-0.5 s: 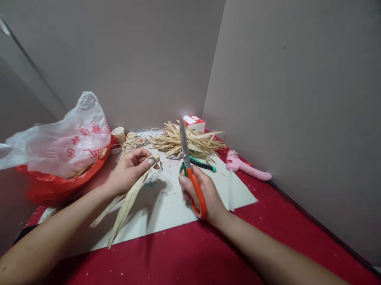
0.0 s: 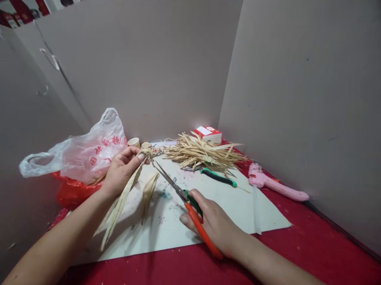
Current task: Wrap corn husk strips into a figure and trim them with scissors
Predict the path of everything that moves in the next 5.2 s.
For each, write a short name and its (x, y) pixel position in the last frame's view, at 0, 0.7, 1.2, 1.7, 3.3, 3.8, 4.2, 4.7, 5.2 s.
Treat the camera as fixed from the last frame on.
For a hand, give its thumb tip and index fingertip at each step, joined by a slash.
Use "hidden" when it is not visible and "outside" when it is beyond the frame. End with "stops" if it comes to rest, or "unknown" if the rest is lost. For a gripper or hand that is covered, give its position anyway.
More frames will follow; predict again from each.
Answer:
scissors with orange and green handles: (188, 203) (189, 199) (188, 204) (186, 204) (248, 206) (303, 235) (330, 249) (307, 245) (307, 245)
long tapered corn husk: (122, 199) (142, 215) (136, 215) (134, 223) (145, 210) (142, 209) (151, 218) stops
pale corn husk: (149, 192) (149, 192) (149, 192) (149, 192) (149, 192) (149, 192) (142, 192) (183, 176) (172, 184)
left hand: (147, 155)/(142, 157) (169, 171)/(161, 173) (166, 176)/(157, 178) (166, 189)/(159, 192) (137, 198)/(131, 199) (150, 196)/(142, 199) (152, 187)/(153, 186) (192, 167)/(189, 163) (173, 164)/(170, 165)
right hand: (180, 217)/(191, 211) (179, 210)/(195, 205) (178, 211)/(195, 213) (179, 212)/(196, 216) (226, 213)/(243, 224) unknown

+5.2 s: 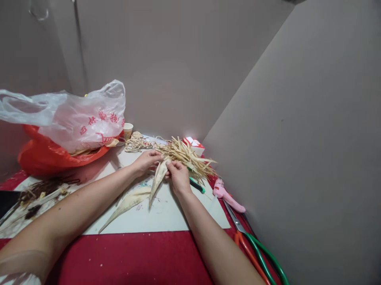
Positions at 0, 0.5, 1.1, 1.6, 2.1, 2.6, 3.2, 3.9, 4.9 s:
pale corn husk: (159, 177) (158, 180) (154, 186) (156, 183) (158, 178) (152, 159) (153, 167) (158, 168) (157, 178)
left hand: (166, 160)/(162, 160) (166, 162)/(160, 163) (164, 169)/(159, 168) (163, 165)/(161, 165) (165, 167)/(164, 164) (153, 153)/(149, 149) (158, 152)/(152, 157) (158, 160)/(156, 160) (164, 165)/(159, 165)
right hand: (166, 162)/(169, 167) (166, 163)/(166, 168) (163, 167)/(164, 170) (165, 166)/(167, 168) (164, 167)/(166, 172) (218, 147)/(221, 153) (201, 146)/(204, 144) (212, 210)/(210, 214) (163, 163)/(166, 165)

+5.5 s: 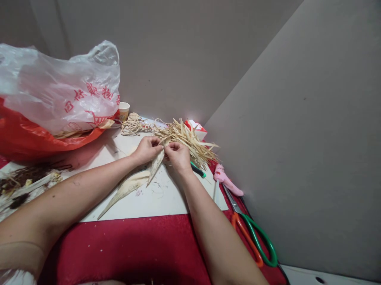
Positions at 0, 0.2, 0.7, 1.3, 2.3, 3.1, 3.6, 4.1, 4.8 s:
pale corn husk: (157, 163) (157, 161) (152, 150) (160, 152) (161, 140) (166, 145) (165, 143) (160, 138) hidden
thin corn husk strips: hidden hidden (204, 144) hidden (195, 141) (184, 167) (183, 169) (227, 136) (210, 122)
left hand: (163, 149)/(162, 148) (166, 146)/(163, 146) (156, 135)/(151, 137) (169, 143)/(165, 144) (165, 140)/(159, 142) (169, 142)/(164, 144) (169, 147)/(163, 149) (165, 141)/(159, 142) (165, 135)/(163, 136)
right hand: (165, 148)/(167, 150) (168, 148)/(169, 150) (209, 127)/(216, 137) (163, 146)/(168, 150) (199, 136)/(197, 141) (169, 144)/(172, 147) (169, 147)/(172, 151) (238, 134)/(236, 138) (204, 126)/(200, 132)

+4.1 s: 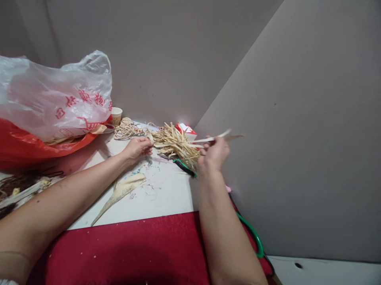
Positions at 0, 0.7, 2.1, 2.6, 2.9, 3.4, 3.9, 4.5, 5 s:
long tapered corn husk: (123, 189) (123, 189) (148, 169) (146, 165) (145, 164) (145, 164) (145, 164) (145, 164) (145, 158)
pale corn husk: (152, 142) hidden (123, 151) stops
pile of corn husk strips: (177, 144) (177, 144) (177, 144) (177, 144) (177, 144) (170, 139) (173, 137) (174, 138) (178, 142)
thin corn husk strips: (213, 139) (196, 126) (200, 168) (187, 163) (194, 146) hidden hidden hidden hidden
left hand: (156, 144)/(151, 146) (156, 139)/(154, 140) (166, 158)/(163, 163) (159, 153)/(155, 152) (158, 153)/(155, 153) (157, 152)/(154, 152) (157, 152)/(153, 152) (158, 152)/(154, 152) (156, 146)/(152, 146)
right hand: (222, 136)/(221, 140) (191, 130)/(189, 136) (166, 164)/(169, 162) (197, 167)/(193, 165) (196, 152)/(194, 153) (167, 152)/(170, 136) (173, 142)/(175, 132) (176, 148)/(178, 129) (161, 147)/(167, 148)

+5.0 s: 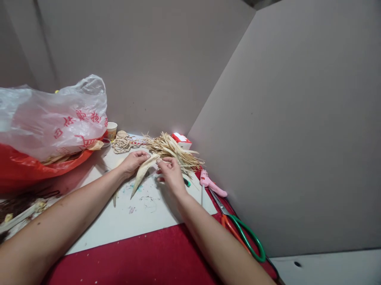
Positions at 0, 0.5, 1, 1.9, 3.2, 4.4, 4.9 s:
long tapered corn husk: (143, 171) (147, 172) (148, 181) (147, 180) (149, 181) (147, 164) (153, 167)
thin corn husk strips: hidden hidden hidden hidden hidden (183, 153) (253, 172)
left hand: (153, 158)/(149, 158) (152, 161)/(148, 156) (159, 158)/(157, 158) (158, 162)/(152, 164) (155, 164)/(153, 165) (145, 152)/(144, 152) (153, 158)/(148, 154)
right hand: (157, 158)/(163, 159) (156, 162)/(159, 167) (152, 166)/(151, 158) (157, 162)/(158, 163) (155, 164)/(157, 168) (181, 152)/(184, 159) (264, 136)/(262, 131)

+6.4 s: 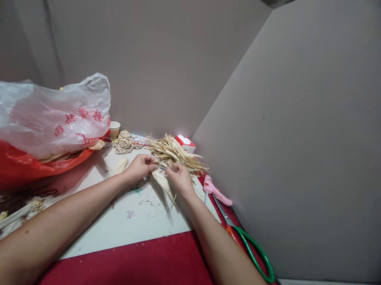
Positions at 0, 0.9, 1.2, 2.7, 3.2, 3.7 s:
long tapered corn husk: (161, 180) (154, 169) (155, 169) (153, 178) (154, 180) (154, 165)
thin corn husk strips: (174, 198) (252, 151) (251, 124) hidden hidden hidden
left hand: (159, 168)/(156, 168) (148, 155)/(145, 155) (151, 159)/(151, 156) (158, 167)/(152, 169) (159, 167)/(155, 169) (153, 157)/(149, 157)
right hand: (167, 169)/(170, 173) (254, 141)/(249, 142) (234, 126)/(229, 126) (158, 166)/(158, 172) (160, 167)/(160, 172) (176, 156)/(179, 160)

